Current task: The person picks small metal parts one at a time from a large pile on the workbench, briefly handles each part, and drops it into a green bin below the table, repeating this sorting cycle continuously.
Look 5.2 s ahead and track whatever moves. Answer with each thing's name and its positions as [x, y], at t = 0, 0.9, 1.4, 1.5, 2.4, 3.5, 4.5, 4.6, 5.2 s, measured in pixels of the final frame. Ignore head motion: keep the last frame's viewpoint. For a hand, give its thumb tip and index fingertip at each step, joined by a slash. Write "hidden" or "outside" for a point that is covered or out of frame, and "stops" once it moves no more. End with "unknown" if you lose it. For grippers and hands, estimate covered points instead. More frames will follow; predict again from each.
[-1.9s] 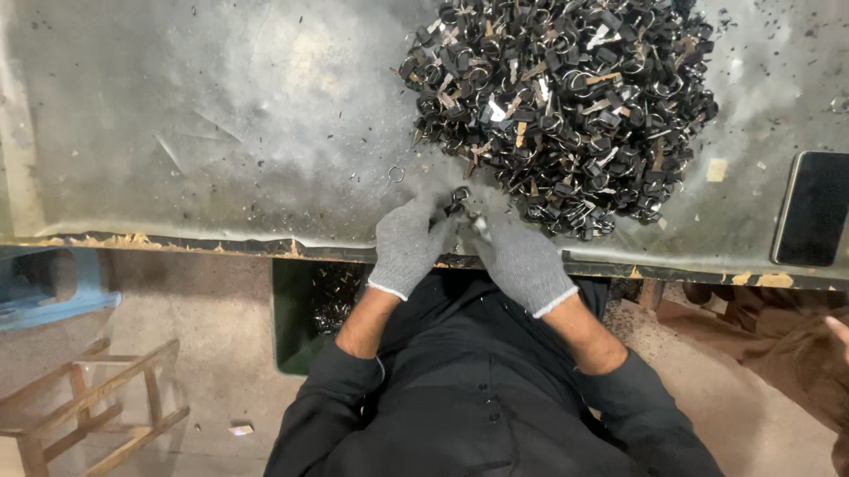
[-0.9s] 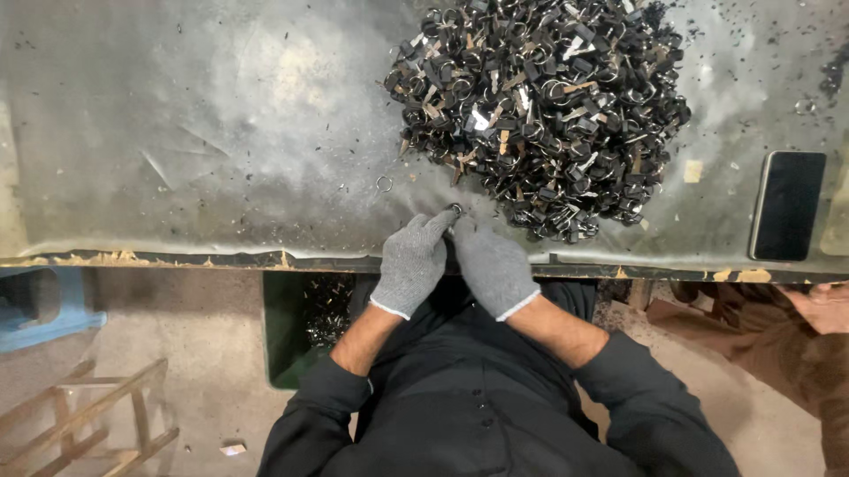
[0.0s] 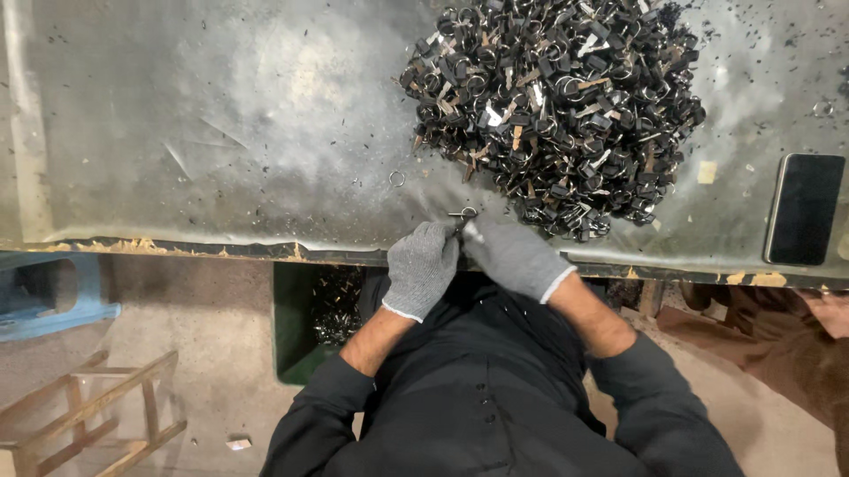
small metal trimming tool: [471, 232] [471, 239] [475, 233] [472, 232] [469, 217] [465, 231] [488, 221] [479, 225] [467, 219]
black-headed keys on a ring: hidden [432, 174] [459, 205] [455, 202] [456, 207] [465, 211] hidden hidden hidden
left hand: [452, 240]/[451, 233] [447, 167]/[439, 158] [451, 224]/[433, 180] [447, 228]/[438, 205] [449, 228]/[449, 219] [450, 235]/[447, 232] [459, 218]/[452, 194] [458, 221]/[442, 199] [447, 224]/[446, 210]
right hand: [470, 241]/[482, 229] [475, 259]/[480, 231] [473, 244]/[490, 224] [468, 246]/[484, 222] [474, 232]/[482, 206] [476, 237]/[484, 230] [479, 234]/[497, 224] [477, 237]/[490, 214] [469, 228]/[468, 195]

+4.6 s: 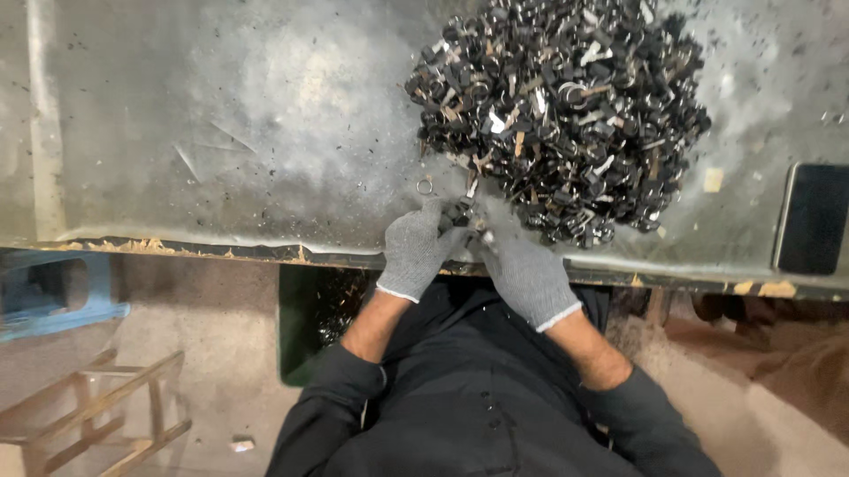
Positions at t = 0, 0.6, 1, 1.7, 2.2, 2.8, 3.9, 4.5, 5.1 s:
small metal trimming tool: [487, 236] [475, 229] hidden hidden [483, 218] [471, 222] [468, 236] [485, 237] [475, 229]
black-headed keys on a ring: [462, 209] [462, 211] [467, 208] [464, 207] [455, 208] [465, 212] [461, 218] [476, 225] [474, 215]
left hand: [465, 231]/[450, 209] [455, 234]/[454, 220] [452, 229]/[451, 217] [451, 226]/[453, 217] [454, 231]/[443, 203] [453, 229]/[452, 215] [453, 240]/[449, 237] stops
right hand: [484, 247]/[498, 224] [477, 239]/[476, 205] [488, 230]/[483, 209] [490, 227]/[486, 205] [472, 225]/[476, 207] [472, 235]/[481, 222] [472, 245]/[480, 219] [496, 246]/[504, 234] [482, 241]/[490, 233]

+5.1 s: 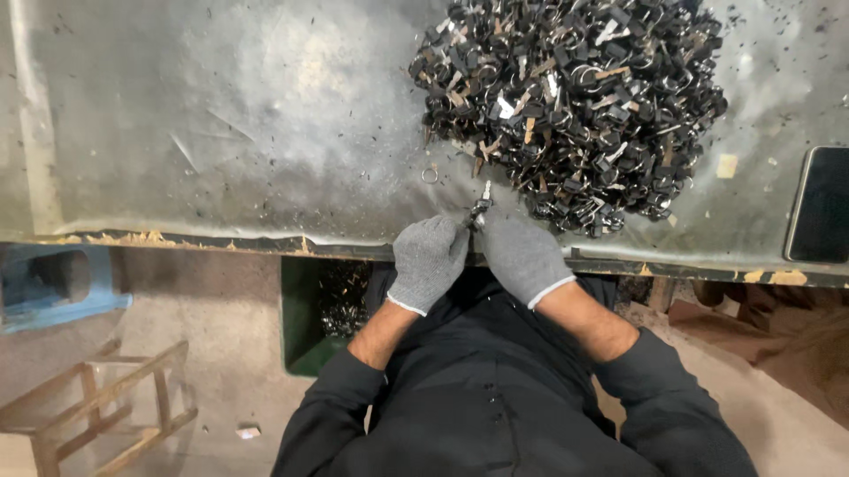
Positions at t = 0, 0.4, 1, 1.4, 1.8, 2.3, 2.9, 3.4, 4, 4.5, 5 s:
black-headed keys on a ring: hidden hidden [491, 212] [480, 203] [479, 195] [481, 192] [475, 195] [478, 199] [479, 207] stops
left hand: [465, 228]/[455, 233] [460, 206]/[449, 194] [483, 225]/[484, 207] [460, 225]/[463, 213] [458, 225]/[462, 204] [456, 213]/[463, 199] [462, 222]/[467, 210] [459, 230]/[468, 206] [459, 226]/[460, 215] [457, 235]/[472, 211] [470, 245]/[464, 239]
right hand: [487, 233]/[495, 225] [481, 239]/[487, 221] [494, 245]/[496, 230] [479, 230]/[490, 217] [490, 220]/[493, 215] [489, 221]/[492, 214] [487, 222]/[491, 209] [486, 229]/[496, 225] [490, 238]/[493, 216] [485, 238]/[493, 225] [489, 233]/[502, 208]

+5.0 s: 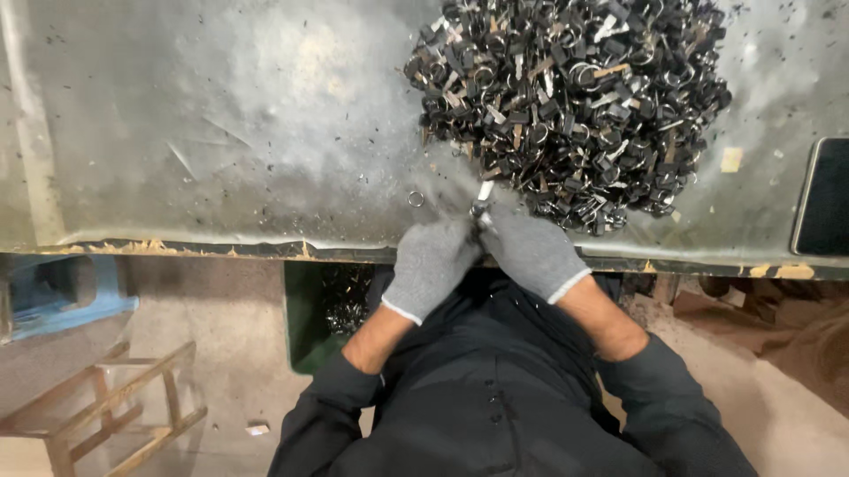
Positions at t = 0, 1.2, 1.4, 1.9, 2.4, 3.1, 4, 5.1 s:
black-headed keys on a ring: [479, 208] [476, 203] [468, 199] [464, 197] [473, 207] hidden hidden hidden
left hand: [469, 246]/[462, 240] [456, 222]/[461, 208] [464, 222]/[464, 209] [456, 225]/[455, 198] [458, 234]/[451, 232] [401, 188]/[395, 171] [463, 224]/[464, 208] [459, 216]/[460, 198]
right hand: [487, 234]/[500, 208] [490, 221]/[498, 216] [487, 224]/[488, 197] [477, 224]/[484, 189] [489, 234]/[496, 227] [475, 230]/[487, 212] [483, 224]/[492, 201] [487, 223]/[492, 228]

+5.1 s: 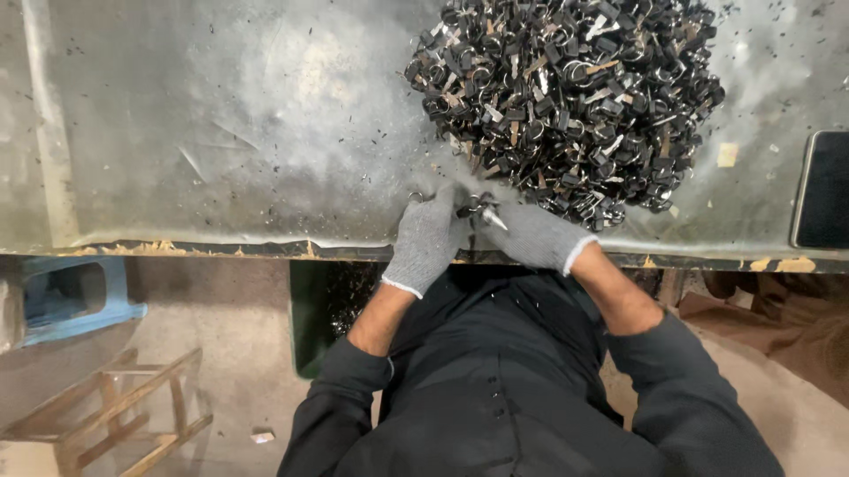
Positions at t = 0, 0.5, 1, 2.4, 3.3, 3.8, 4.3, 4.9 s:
black-headed keys on a ring: hidden hidden hidden hidden [493, 214] [476, 207] stops
left hand: [459, 219]/[459, 201] [456, 231]/[466, 213] [448, 222]/[456, 195] [457, 233]/[452, 228] [481, 225]/[483, 206] [457, 226]/[460, 211] stops
right hand: [485, 225]/[491, 230] [484, 224]/[492, 206] [484, 225]/[499, 210] [488, 236]/[500, 219] [492, 241]/[501, 227] [481, 232]/[491, 217] stops

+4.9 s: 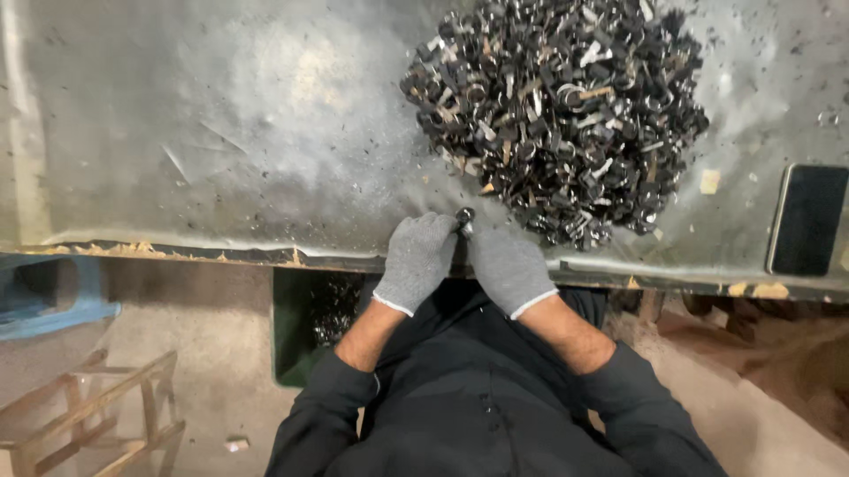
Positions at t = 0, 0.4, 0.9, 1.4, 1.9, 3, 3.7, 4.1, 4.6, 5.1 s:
small metal trimming tool: [467, 229] [471, 227] [464, 231] [469, 237] [470, 249] [462, 254] [458, 227] [464, 226] stops
left hand: [450, 238]/[453, 228] [452, 240]/[453, 226] [446, 244]/[458, 219] [447, 243]/[446, 235] [451, 247]/[443, 248] [457, 226]/[454, 208] [444, 233]/[444, 224] stops
right hand: [478, 238]/[484, 228] [476, 233]/[483, 220] [471, 243]/[481, 234] [472, 253]/[479, 239] [484, 256]/[487, 251] [465, 270]/[473, 250] [470, 236]/[478, 204] [475, 224]/[482, 207] [471, 237]/[489, 220] [477, 235]/[483, 227]

